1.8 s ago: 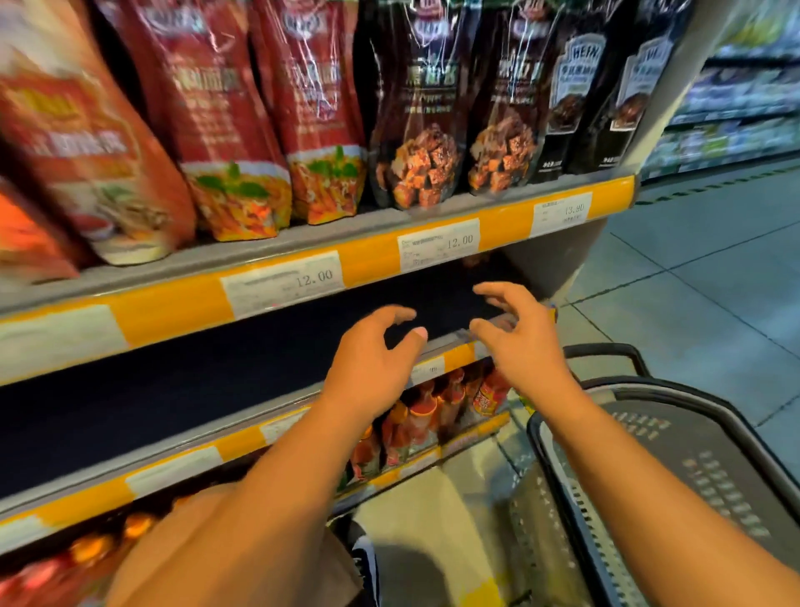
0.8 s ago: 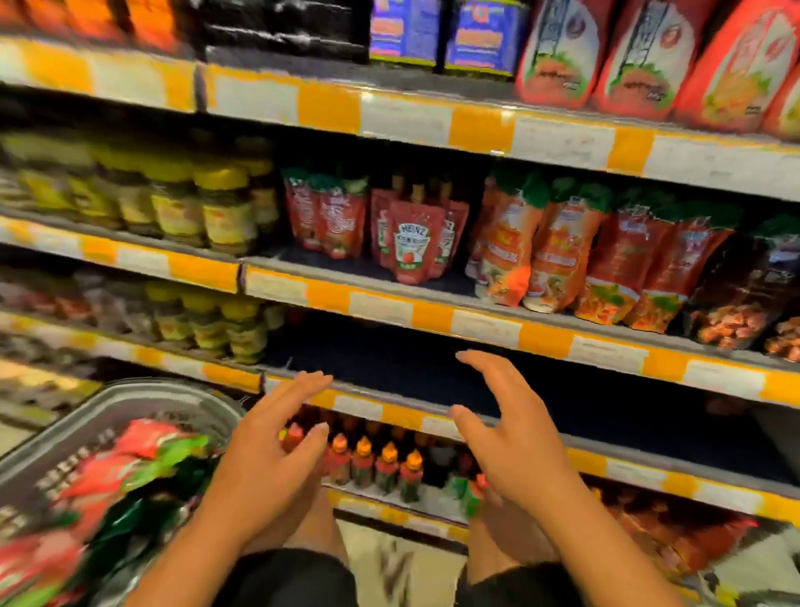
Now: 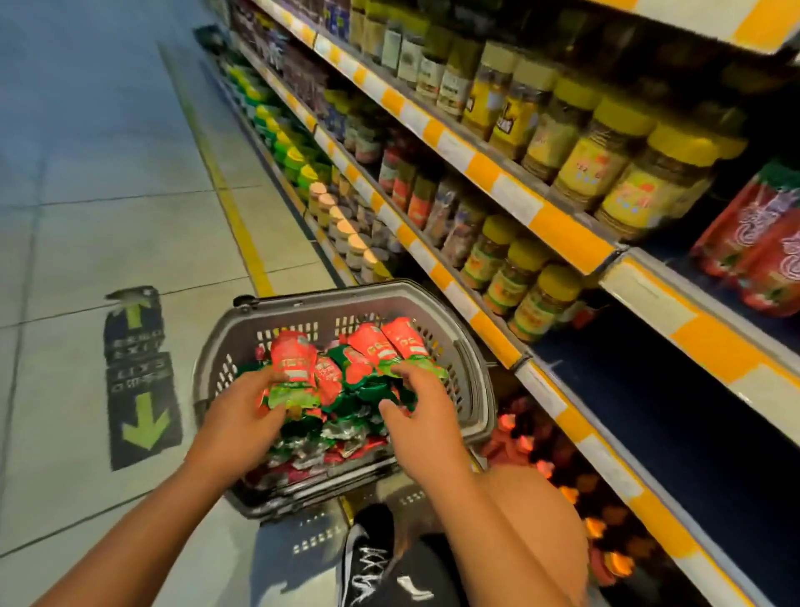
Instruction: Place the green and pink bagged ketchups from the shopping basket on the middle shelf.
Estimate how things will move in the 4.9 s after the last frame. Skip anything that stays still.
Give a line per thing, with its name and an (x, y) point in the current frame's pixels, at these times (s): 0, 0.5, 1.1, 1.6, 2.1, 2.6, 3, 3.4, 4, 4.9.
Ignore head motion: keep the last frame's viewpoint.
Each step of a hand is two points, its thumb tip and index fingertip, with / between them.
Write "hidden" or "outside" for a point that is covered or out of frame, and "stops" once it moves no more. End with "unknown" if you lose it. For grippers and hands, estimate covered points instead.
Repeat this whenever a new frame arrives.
red ketchup pouch with light green top: (294, 369) (294, 369) (294, 369) (310, 362) (310, 370) (299, 370) (288, 377) (308, 353) (531, 383) outside
red ketchup pouch with light green top: (372, 347) (372, 347) (372, 347) (379, 346) (383, 348) (391, 345) (403, 353) (450, 391) outside hidden
left hand: (283, 410)/(292, 380) (296, 426)/(298, 379) (314, 416)/(309, 387) (320, 396)/(321, 386) (316, 418)/(320, 406) (285, 394)/(293, 384) (268, 367)/(266, 359) (282, 339)/(272, 322) (521, 359)/(529, 348) outside
right hand: (383, 399)/(390, 366) (404, 390)/(409, 363) (403, 398)/(397, 369) (413, 398)/(398, 381) (403, 383)/(401, 375) (405, 360)/(413, 366) (418, 356)/(423, 362) (475, 365)/(480, 371) outside unknown

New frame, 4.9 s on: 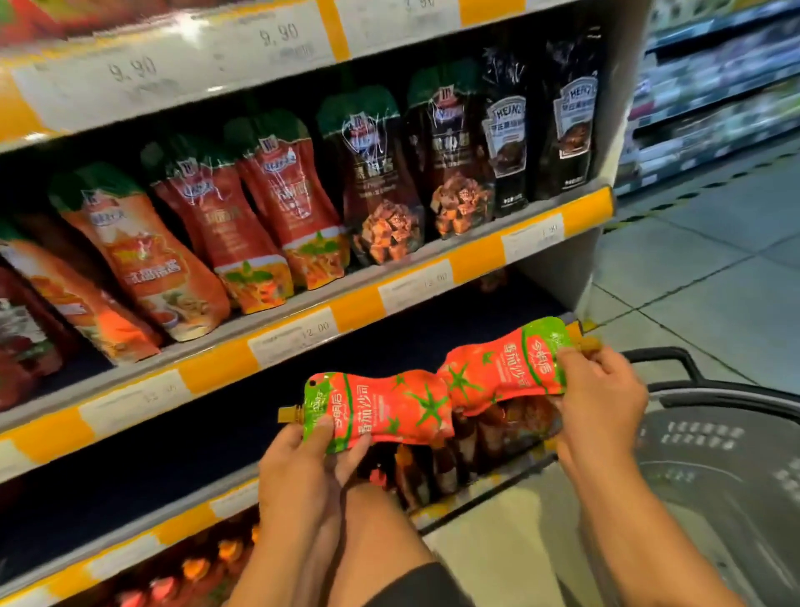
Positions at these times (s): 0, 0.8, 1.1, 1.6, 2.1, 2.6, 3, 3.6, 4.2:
red ketchup pouch with light green top: (372, 408) (444, 324) (461, 320) (455, 320) (455, 320) (456, 320) (456, 321) (528, 287) (514, 287)
red ketchup pouch with light green top: (506, 365) (511, 306) (493, 309) (505, 299) (508, 288) (499, 289) (478, 293) stops
left hand: (331, 421)/(337, 418) (423, 295)/(400, 288) (446, 297)/(435, 287) (465, 329)/(448, 316) (462, 330)/(448, 318) (455, 350)/(443, 331) (459, 380)/(439, 363) (460, 395)/(442, 360) (455, 392)/(438, 356)
right hand: (558, 350)/(559, 354) (541, 269)/(548, 277) (504, 289)/(509, 288) (518, 326)/(529, 312) (519, 282)/(522, 262) (518, 306)/(526, 285) (447, 340)/(461, 310) (544, 307)/(550, 297) (536, 311)/(538, 308)

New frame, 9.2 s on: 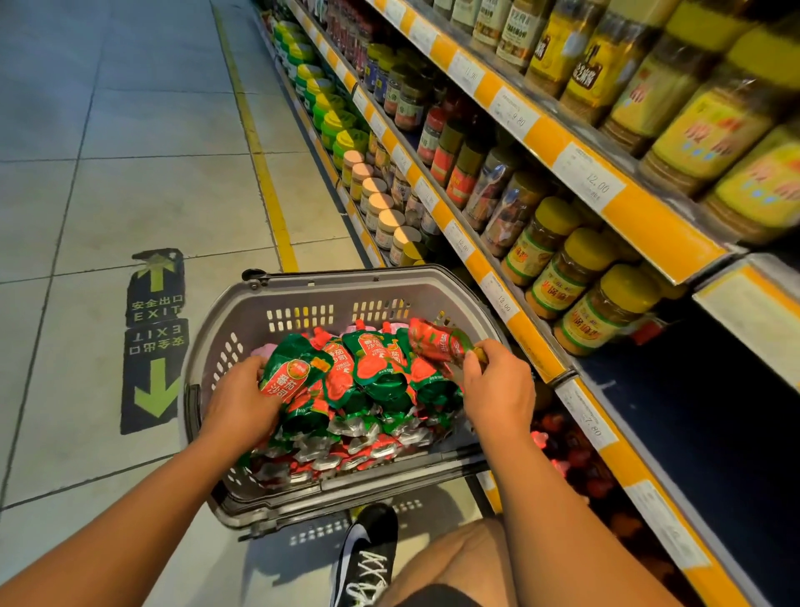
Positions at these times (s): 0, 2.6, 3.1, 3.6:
dark green ketchup pouch: (288, 378) hidden outside outside

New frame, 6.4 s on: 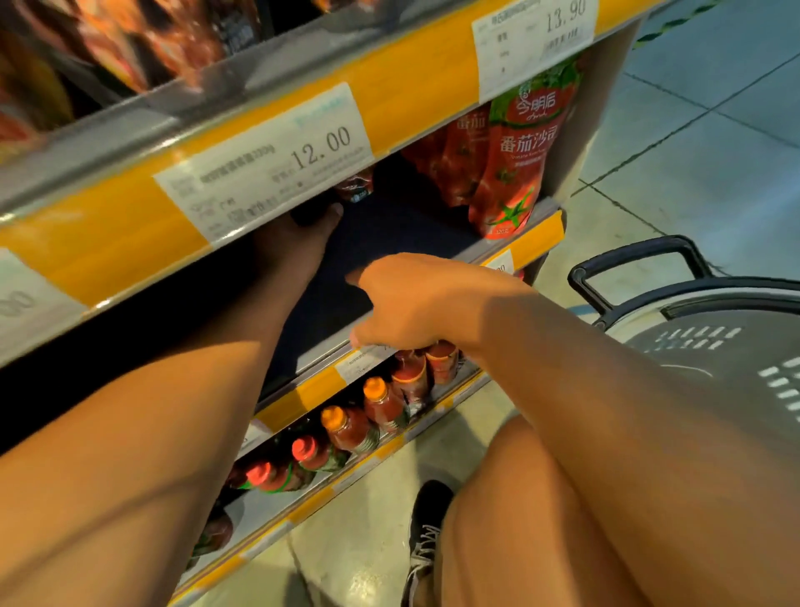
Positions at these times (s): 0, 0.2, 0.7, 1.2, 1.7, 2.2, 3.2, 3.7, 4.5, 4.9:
left hand: (336, 203)/(292, 181) (312, 239)/(292, 219) (85, 453)/(103, 409) outside unknown
right hand: (354, 331)/(359, 295) (341, 333)/(340, 286) (196, 383)/(186, 315) outside unknown

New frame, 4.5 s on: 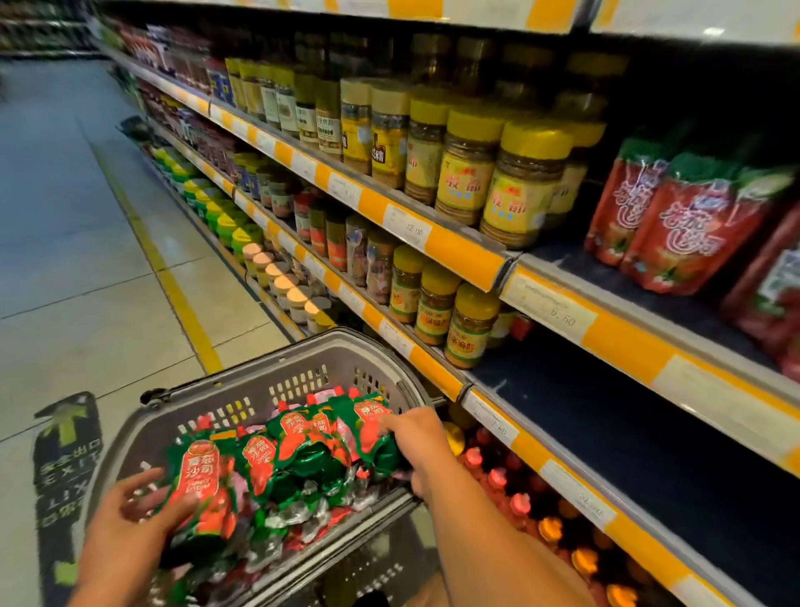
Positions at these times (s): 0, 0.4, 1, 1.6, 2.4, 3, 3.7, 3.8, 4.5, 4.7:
dark green ketchup pouch: (202, 491) (281, 466) (431, 477) outside outside outside outside outside outside outside
dark green ketchup pouch: (370, 428) (403, 422) (535, 461) outside hidden outside outside outside outside outside
left hand: (205, 504)/(171, 478) (279, 501)/(263, 447) (433, 534)/(417, 462) outside/(728, 587) unknown
right hand: (369, 435)/(392, 426) (414, 432)/(433, 434) (555, 517)/(562, 484) outside unknown

